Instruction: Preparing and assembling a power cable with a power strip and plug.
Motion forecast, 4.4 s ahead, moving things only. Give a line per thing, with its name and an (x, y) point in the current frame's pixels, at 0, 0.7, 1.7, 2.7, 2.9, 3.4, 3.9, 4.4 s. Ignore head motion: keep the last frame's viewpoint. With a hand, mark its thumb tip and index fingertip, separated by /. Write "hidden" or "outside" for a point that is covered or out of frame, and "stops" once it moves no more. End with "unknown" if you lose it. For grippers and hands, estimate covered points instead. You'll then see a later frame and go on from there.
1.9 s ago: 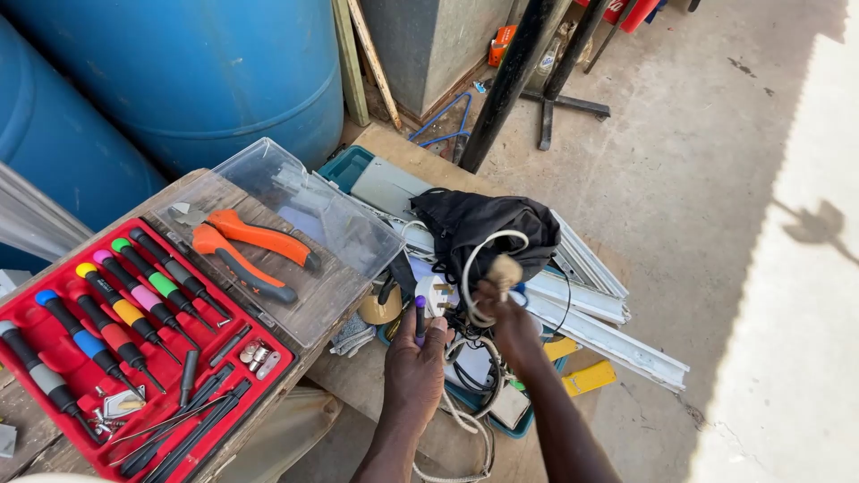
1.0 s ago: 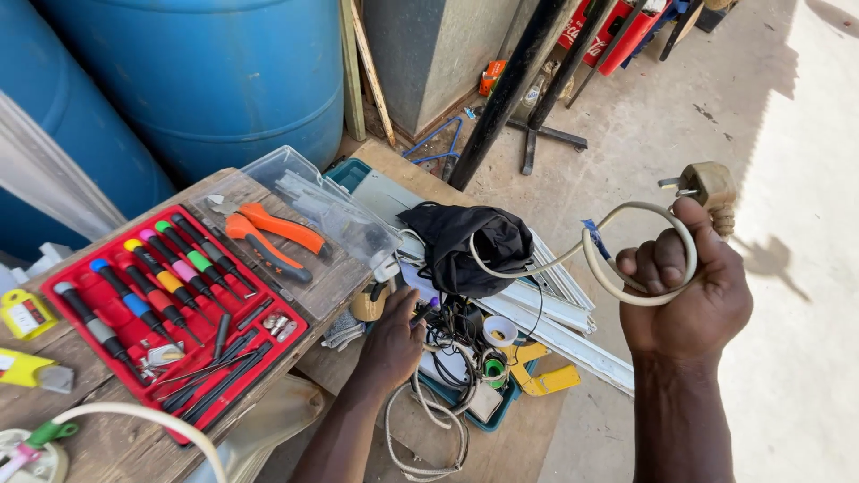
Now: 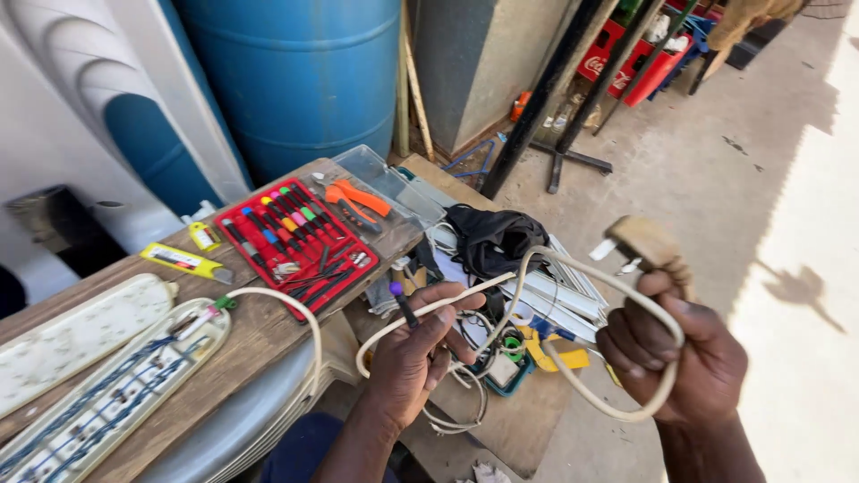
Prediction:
purple-capped precision screwdriver: (405, 309) outside outside outside outside (69, 472) (80, 464) (58, 464)
beige three-pin plug with cream cable: (647, 248) (165, 262) (173, 293) (127, 379) (134, 388) (154, 405) (163, 407) (144, 413)
left hand: (440, 312)/(457, 285) outside/(48, 440) (143, 464)/(99, 462) (70, 466)/(92, 427) (75, 468)/(114, 396) (104, 444)/(135, 444) (112, 435)/(138, 442) (86, 437)/(136, 434)
right hand: (670, 305)/(643, 296) (258, 239)/(223, 296) (199, 336)/(201, 323) (213, 345)/(226, 398) (216, 351)/(231, 407) (193, 363)/(215, 424) (191, 379)/(213, 420) (183, 398)/(207, 437)

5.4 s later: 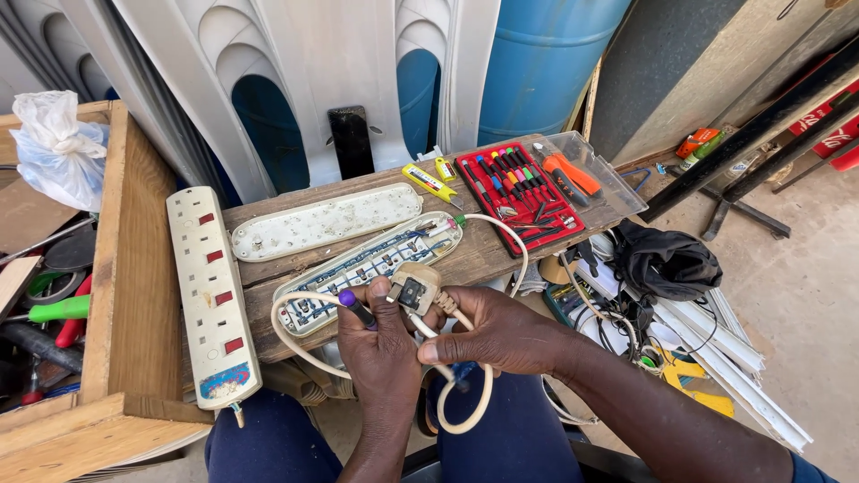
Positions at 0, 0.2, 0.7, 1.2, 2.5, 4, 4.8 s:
purple-capped precision screwdriver: (360, 310) (359, 311) (405, 323) (473, 306) (471, 280) stops
beige three-pin plug with cream cable: (415, 288) (418, 287) (552, 218) (717, 218) (651, 249) (636, 243) (630, 247)
cream cord of the opened power strip: (517, 239) (517, 239) (517, 239) (517, 239) (468, 240) (464, 230) (457, 215)
left hand: (378, 286)/(387, 295) (383, 287)/(395, 301) (441, 310)/(469, 333) (477, 318)/(481, 309) (506, 305)/(516, 290) (521, 317)/(507, 286) (509, 308)/(495, 283)
right hand: (425, 351)/(430, 333) (425, 346)/(441, 332) (579, 271)/(570, 279) (710, 248)/(674, 228) (597, 268)/(594, 268) (570, 276)/(571, 265) (566, 277)/(557, 277)

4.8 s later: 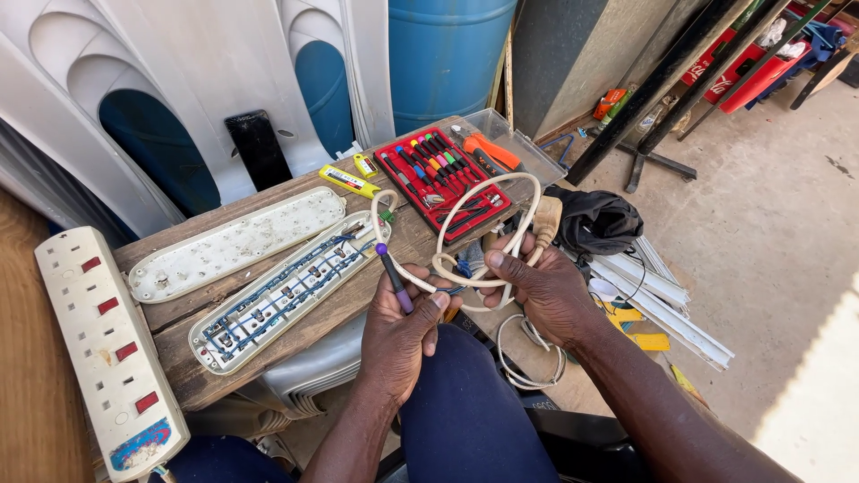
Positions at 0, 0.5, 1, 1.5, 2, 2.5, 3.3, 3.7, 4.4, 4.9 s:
purple-capped precision screwdriver: (395, 278) (394, 273) (353, 269) (351, 263) (355, 265) (357, 264) (339, 263) (342, 265) (329, 264) (316, 265)
beige three-pin plug with cream cable: (545, 217) (535, 215) (537, 218) (556, 198) (538, 215) (544, 202) (628, 182) (444, 298) (417, 372) (568, 191)
cream cord of the opened power strip: (376, 212) (387, 204) (373, 199) (380, 199) (384, 196) (384, 197) (373, 196) (374, 197) (363, 193) (351, 193)
left hand: (442, 298)/(425, 276) (433, 292)/(424, 275) (388, 279)/(382, 257) (385, 275)/(388, 249) (388, 277)/(389, 249) (390, 277)/(388, 249) (377, 274)/(379, 245) (379, 274)/(382, 244) (367, 271)/(368, 243) (354, 269)/(352, 240)
right hand: (491, 257)/(484, 259) (499, 246)/(473, 240) (521, 229)/(483, 256) (551, 261)/(537, 261) (527, 274)/(541, 296) (539, 257)/(508, 251) (643, 190)/(607, 204) (473, 293)/(460, 306) (432, 379)/(448, 323) (578, 213)/(534, 219)

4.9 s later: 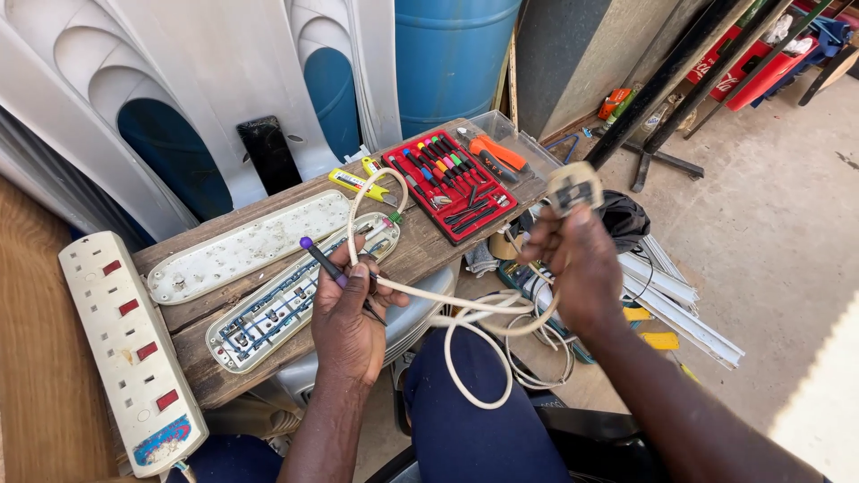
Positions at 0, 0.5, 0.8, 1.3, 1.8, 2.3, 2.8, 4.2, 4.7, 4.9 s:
purple-capped precision screwdriver: (327, 264) (314, 261) (317, 260) (318, 260) (322, 261) (328, 259) (336, 259) stops
beige three-pin plug with cream cable: (574, 189) (731, 178) (712, 180) (699, 173) (691, 165) (658, 154) (602, 170) (571, 197) (583, 178) (628, 153)
cream cord of the opened power strip: (360, 195) (357, 185) (361, 184) (362, 186) (365, 186) (374, 182) (381, 180) (379, 184) (386, 185) (388, 183)
left hand: (364, 268)/(362, 240) (350, 264)/(349, 236) (353, 263)/(351, 235) (353, 265)/(353, 236) (357, 266)/(357, 236) (362, 266)/(363, 235) (368, 269)/(371, 236) (371, 268)/(374, 236) stops
right hand: (584, 210)/(540, 217) (732, 202)/(685, 197) (714, 199)/(669, 195) (708, 193)/(661, 191) (702, 181)/(652, 186) (674, 172)/(618, 182) (624, 186)/(569, 190) (588, 225)/(570, 206) (606, 193)/(555, 197) (657, 161)/(605, 170)

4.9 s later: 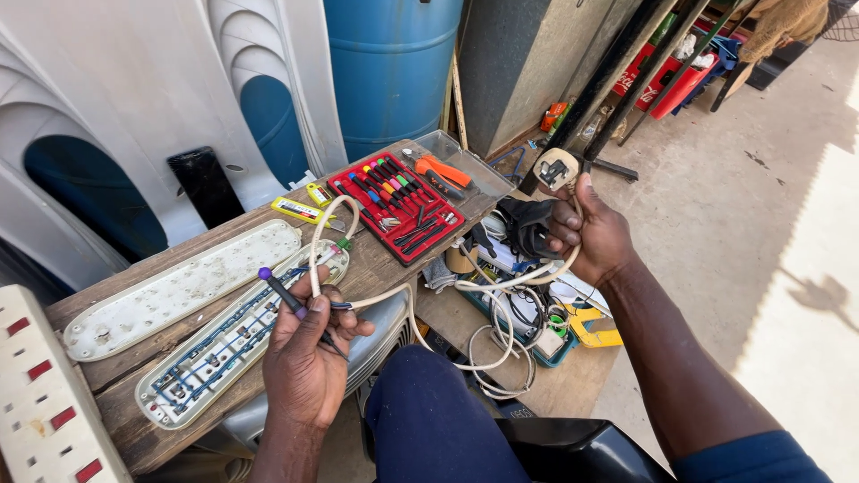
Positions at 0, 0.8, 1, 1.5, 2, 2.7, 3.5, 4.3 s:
purple-capped precision screwdriver: (286, 295) (303, 302) (301, 300) (302, 301) (330, 291) (329, 294) (315, 291) (316, 292)
beige three-pin plug with cream cable: (556, 169) (553, 235) (559, 257) hidden hidden hidden hidden hidden
cream cord of the opened power strip: (329, 211) (335, 208) (332, 209) (338, 215) (358, 215) (375, 214) (383, 217) (389, 221)
left hand: (322, 302)/(324, 271) (338, 310)/(333, 280) (335, 308)/(331, 281) (343, 306)/(338, 280) (365, 299)/(367, 291) (371, 305)/(376, 296) (344, 293)/(357, 283) (359, 305)/(357, 290)
right hand: (585, 174)/(540, 184) (553, 249)/(559, 267) (562, 274)/(563, 284) (384, 268)/(378, 262) (382, 303)/(379, 315) (364, 293)/(370, 295) (366, 289)/(378, 300) (372, 290)/(375, 297)

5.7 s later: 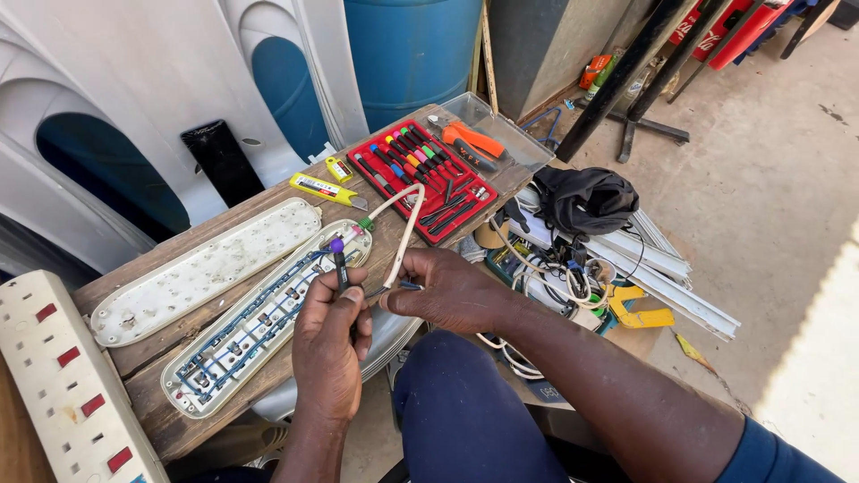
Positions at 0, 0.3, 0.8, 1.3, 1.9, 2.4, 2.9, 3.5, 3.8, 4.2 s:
purple-capped precision screwdriver: (341, 268) (335, 287) (320, 288) (300, 285) (291, 298) (296, 292) (300, 286) (308, 291) stops
cream cord of the opened power strip: (417, 204) (410, 203) (401, 204) (407, 207) (407, 207) (418, 207) (416, 202) (401, 214) (400, 219) (401, 222)
left hand: (354, 293)/(363, 273) (377, 293)/(379, 291) (360, 293)/(364, 278) (339, 281)/(345, 269) (335, 286)/(340, 278) unknown
right hand: (385, 300)/(383, 293) (371, 306)/(363, 289) (381, 318)/(374, 306) (373, 313)/(378, 304) (367, 305)/(373, 309) (369, 291)/(380, 292) (367, 284)/(378, 290) (385, 274)/(391, 250) (378, 292)/(376, 274) (376, 286)/(380, 276)

